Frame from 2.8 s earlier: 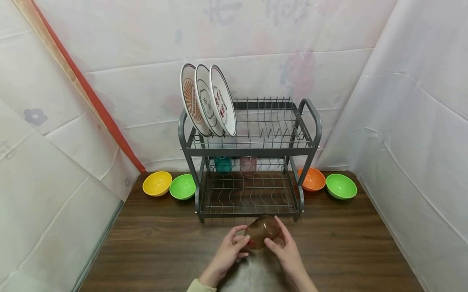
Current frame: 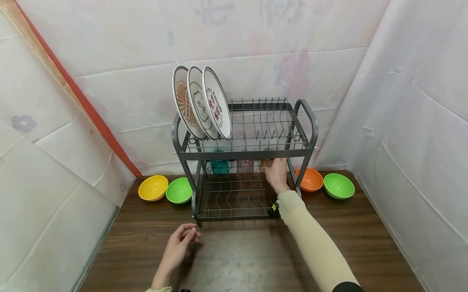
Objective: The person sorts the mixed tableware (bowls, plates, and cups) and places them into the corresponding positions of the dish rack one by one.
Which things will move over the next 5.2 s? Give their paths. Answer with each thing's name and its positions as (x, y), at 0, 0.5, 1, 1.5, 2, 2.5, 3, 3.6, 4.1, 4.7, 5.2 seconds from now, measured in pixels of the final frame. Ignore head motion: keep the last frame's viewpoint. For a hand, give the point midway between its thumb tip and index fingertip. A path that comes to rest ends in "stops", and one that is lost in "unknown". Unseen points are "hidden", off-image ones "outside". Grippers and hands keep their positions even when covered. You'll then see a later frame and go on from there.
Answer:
green plastic bowl: (339, 187) (339, 187) (339, 187) (339, 187) (339, 187) (339, 187) (339, 187) (339, 184) (339, 188) (339, 200) (321, 222)
left hand: (188, 229) (189, 229) (197, 230) (207, 233) (222, 234) (238, 241) (239, 247) (233, 248) (220, 241) (209, 236) (205, 232)
right hand: (266, 157) (266, 159) (260, 192) (267, 219) (277, 219) (297, 210) (324, 199) (331, 195) (330, 201) (327, 212) (317, 231)

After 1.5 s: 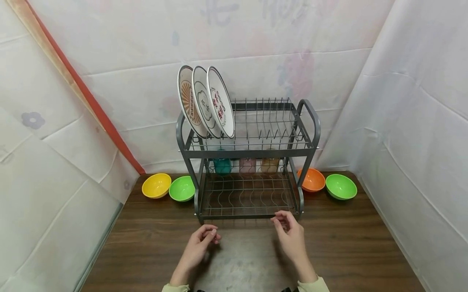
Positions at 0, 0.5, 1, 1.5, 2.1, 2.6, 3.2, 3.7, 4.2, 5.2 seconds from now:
green plastic bowl: (341, 187) (341, 187) (341, 187) (341, 187) (341, 184) (341, 189) (340, 201) (322, 221) (301, 235) (268, 254)
left hand: (209, 231) (224, 232) (239, 239) (241, 245) (235, 246) (222, 239) (211, 233) (207, 229) (220, 227) (260, 246)
right hand: (269, 218) (279, 218) (299, 209) (326, 199) (333, 196) (332, 202) (328, 212) (318, 231) (302, 238) (266, 252)

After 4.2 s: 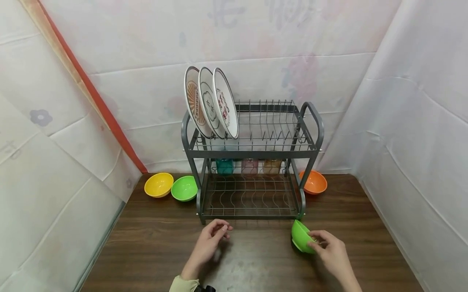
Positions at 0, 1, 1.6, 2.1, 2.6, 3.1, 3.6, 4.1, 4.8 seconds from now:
green plastic bowl: (303, 237) (269, 254) (269, 247) (269, 238) (275, 214) (274, 196) (276, 194) (281, 195) (279, 186)
left hand: (222, 227) (261, 246) (265, 244) (267, 236) (268, 214) (273, 200) (276, 200) (280, 203) (288, 207)
right hand: (303, 240) (267, 253) (270, 250) (272, 245) (284, 233) (288, 233) (286, 235) (285, 237) (283, 238)

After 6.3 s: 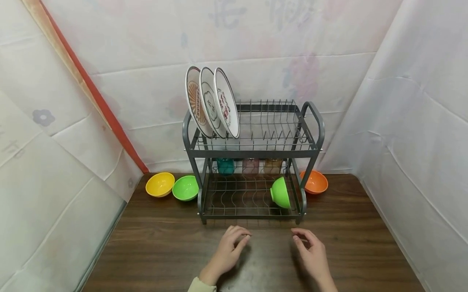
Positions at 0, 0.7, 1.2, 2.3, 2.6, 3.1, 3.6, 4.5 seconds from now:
orange plastic bowl: (315, 182) (315, 182) (315, 182) (318, 187) (324, 190) (333, 205) (318, 223) (291, 244)
left hand: (245, 237) (230, 236) (233, 240) (233, 241) (232, 241) (222, 236) (217, 232) (230, 232)
right hand: (288, 234) (307, 222) (314, 205) (310, 199) (311, 200) (319, 211) (318, 223) (286, 241)

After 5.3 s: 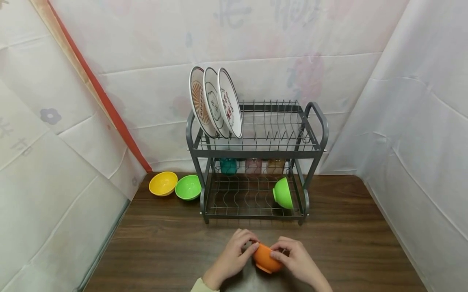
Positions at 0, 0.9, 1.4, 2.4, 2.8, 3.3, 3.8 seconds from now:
orange plastic bowl: (267, 258) (258, 252) (253, 242) (253, 207) (263, 196) (267, 195) (271, 191)
left hand: (254, 246) (249, 248) (244, 238) (248, 212) (258, 204) (265, 205) (272, 204)
right hand: (264, 255) (263, 245) (276, 238) (266, 246) (260, 250) (272, 244) (275, 243)

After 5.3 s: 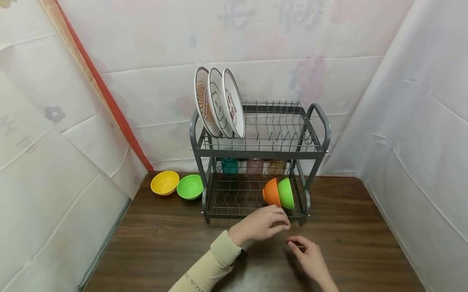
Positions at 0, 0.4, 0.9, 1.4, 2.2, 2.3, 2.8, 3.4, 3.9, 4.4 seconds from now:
green plastic bowl: (190, 187) (190, 187) (190, 187) (190, 187) (190, 186) (190, 185) (189, 192) (183, 207) (190, 228) (218, 248)
left hand: (283, 230) (268, 237) (226, 228) (197, 220) (191, 196) (192, 197) (191, 205) (187, 218) (185, 228) (211, 241)
right hand: (282, 243) (283, 240) (287, 238) (297, 234) (295, 232) (297, 232) (292, 233) (287, 237) (284, 238) (271, 245)

